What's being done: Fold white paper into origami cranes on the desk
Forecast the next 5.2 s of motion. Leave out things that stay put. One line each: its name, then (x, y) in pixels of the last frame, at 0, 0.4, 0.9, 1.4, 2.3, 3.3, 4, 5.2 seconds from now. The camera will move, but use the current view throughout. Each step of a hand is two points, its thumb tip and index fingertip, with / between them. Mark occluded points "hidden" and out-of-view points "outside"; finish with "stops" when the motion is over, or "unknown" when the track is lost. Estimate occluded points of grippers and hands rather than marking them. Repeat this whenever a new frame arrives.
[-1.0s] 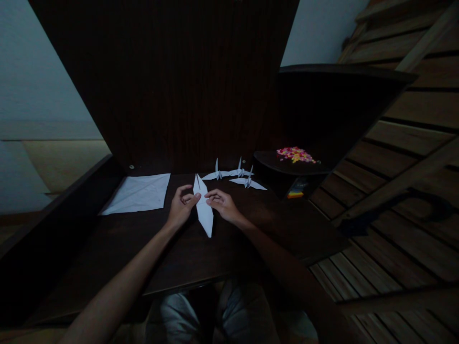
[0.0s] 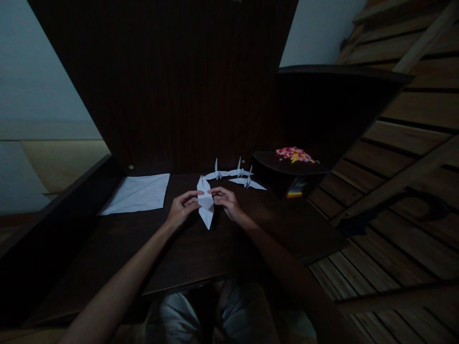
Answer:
partly folded white paper crane: (205, 202) (206, 204) (206, 206) (205, 212) (198, 210) (202, 203) stops
left hand: (203, 203)/(202, 195) (205, 200)/(201, 198) (206, 202)/(204, 198) (205, 198)/(203, 205) (199, 195)/(198, 195) (205, 200)/(207, 193) (206, 201)/(206, 198) (203, 196)/(205, 190)
right hand: (213, 201)/(211, 195) (208, 198)/(211, 197) (208, 198)/(211, 197) (210, 195)/(212, 205) (201, 214)/(202, 204) (208, 203)/(200, 194) (208, 202)/(199, 196) (207, 199)/(207, 193)

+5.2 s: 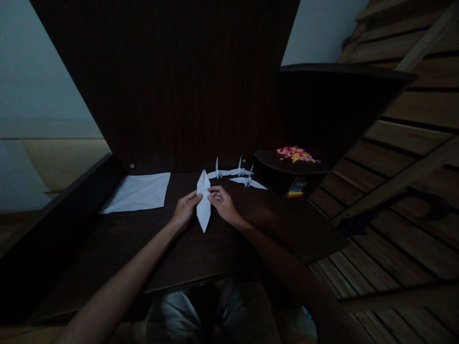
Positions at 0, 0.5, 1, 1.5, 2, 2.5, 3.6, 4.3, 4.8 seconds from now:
partly folded white paper crane: (204, 202) (205, 201) (203, 188) (202, 190) (205, 195) (205, 195) (207, 191) (203, 191) (202, 194)
left hand: (204, 195)/(206, 190) (200, 203)/(204, 194) (205, 197)/(205, 198) (205, 199)/(196, 183) (207, 199)/(204, 194) (204, 200)/(200, 192) (206, 202)/(209, 198) (203, 200)/(196, 190) (204, 201)/(200, 192)

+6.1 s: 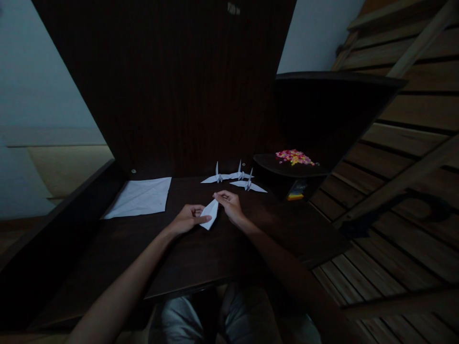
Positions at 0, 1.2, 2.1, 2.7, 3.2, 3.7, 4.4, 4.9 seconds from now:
partly folded white paper crane: (209, 214) (203, 203) (204, 194) (204, 194) (203, 194) (203, 196) (205, 204) (204, 201)
left hand: (211, 220)/(209, 216) (206, 205)/(205, 206) (203, 204)/(199, 191) (203, 202)/(198, 193) (205, 204)/(204, 200) (202, 201)/(202, 201) (206, 206)/(196, 205) (204, 204)/(199, 204)
right hand: (214, 195)/(215, 197) (203, 212)/(206, 205) (205, 206)/(206, 188) (207, 203)/(209, 195) (208, 203)/(209, 200) (210, 199)/(209, 201) (207, 205)/(211, 200) (207, 204)/(210, 200)

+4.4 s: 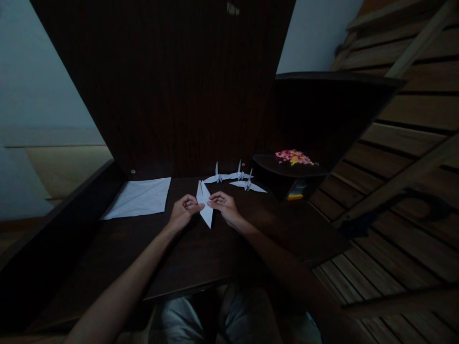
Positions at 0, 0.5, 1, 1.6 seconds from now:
left hand: (206, 206)/(196, 205) (204, 203)/(199, 204) (203, 202)/(205, 201) (205, 202)/(204, 195)
right hand: (207, 204)/(211, 200) (207, 204)/(210, 200) (208, 202)/(207, 204) (206, 205)/(210, 190)

